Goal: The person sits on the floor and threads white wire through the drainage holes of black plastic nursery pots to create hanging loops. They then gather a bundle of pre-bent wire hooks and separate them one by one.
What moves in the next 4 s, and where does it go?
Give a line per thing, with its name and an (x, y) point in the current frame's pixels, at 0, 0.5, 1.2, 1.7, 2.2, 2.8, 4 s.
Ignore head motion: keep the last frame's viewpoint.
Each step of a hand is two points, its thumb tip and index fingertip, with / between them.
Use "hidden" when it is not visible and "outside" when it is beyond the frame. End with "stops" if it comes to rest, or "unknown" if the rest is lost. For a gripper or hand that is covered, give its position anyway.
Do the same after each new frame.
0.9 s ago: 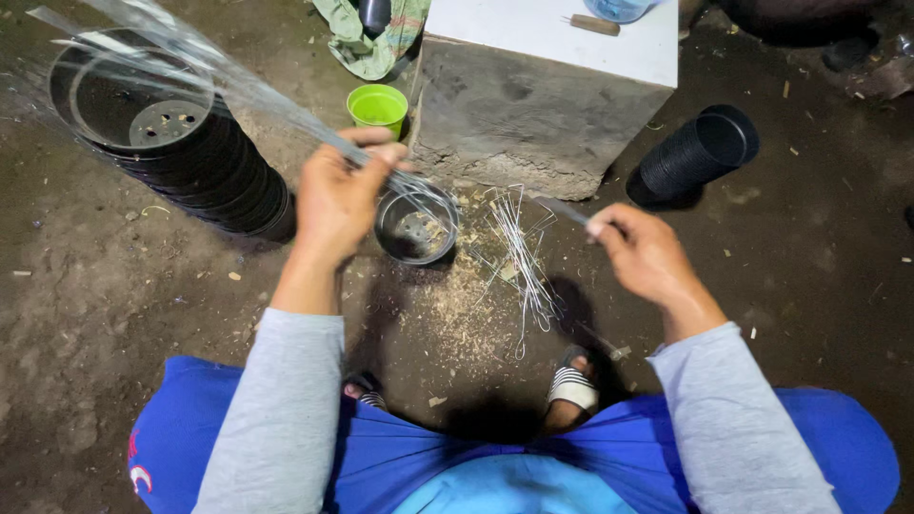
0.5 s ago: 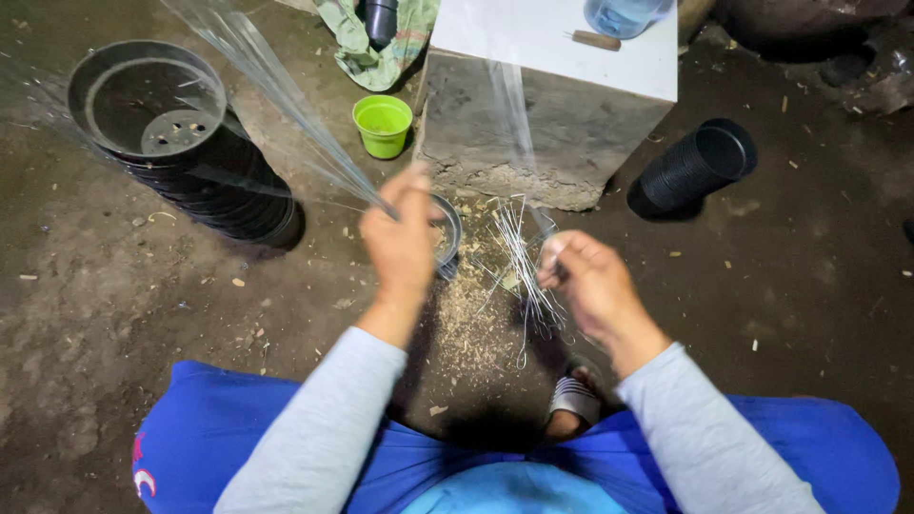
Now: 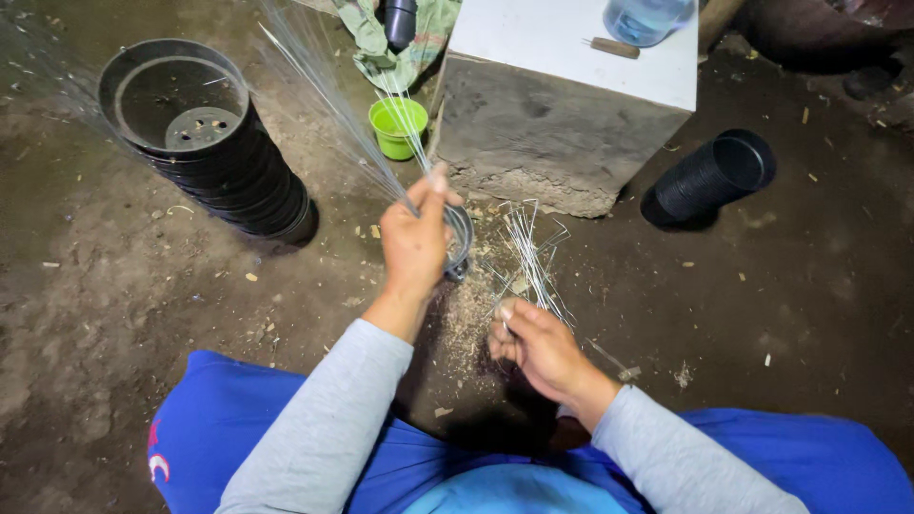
bundle of long white wire hooks: (374, 160) (372, 151) (529, 220) (525, 215) (533, 216) (552, 229) (471, 186)
small bunch of white wire hooks: (446, 214) (443, 261) (562, 248) (560, 248) (552, 254) (551, 265) (491, 278)
left hand: (441, 184)/(448, 168) (424, 173)/(439, 160) (550, 261)/(552, 276) (550, 263)/(551, 279) (546, 264)/(546, 280) (548, 275)/(551, 283) (492, 212)/(497, 209)
right hand: (505, 310)/(499, 323) (471, 348)/(466, 360) (559, 247)/(550, 247) (561, 248)/(573, 212) (560, 249)/(554, 243) (561, 268)/(555, 267) (506, 301)/(495, 283)

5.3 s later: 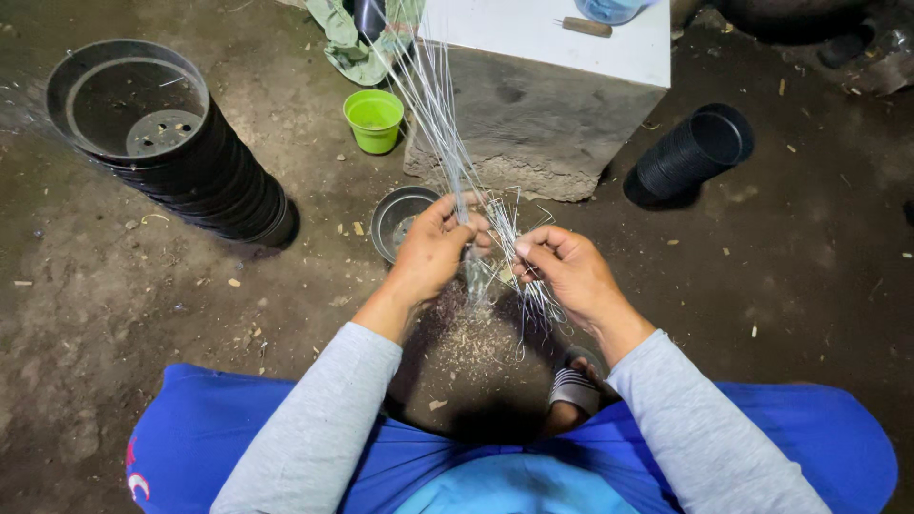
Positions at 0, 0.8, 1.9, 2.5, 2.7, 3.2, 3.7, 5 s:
bundle of long white wire hooks: (454, 178) (470, 190) (454, 177) (457, 181) (459, 180) (354, 158) (324, 164) (529, 213)
small bunch of white wire hooks: (508, 251) (500, 255) (490, 250) (495, 247) (495, 248) (459, 254) (463, 298) (523, 247)
left hand: (475, 222)/(481, 198) (489, 224)/(493, 227) (479, 209)/(487, 211) (484, 211)/(488, 212) (485, 212)/(491, 210) (388, 159)/(399, 154) (363, 161)/(377, 157) (518, 253)/(519, 262)
right hand: (520, 247)/(516, 250) (510, 252)/(506, 262) (502, 264)/(490, 261) (509, 257)/(489, 260) (504, 257)/(489, 263) (491, 283)/(482, 291) (469, 322)/(460, 329) (529, 240)/(523, 248)

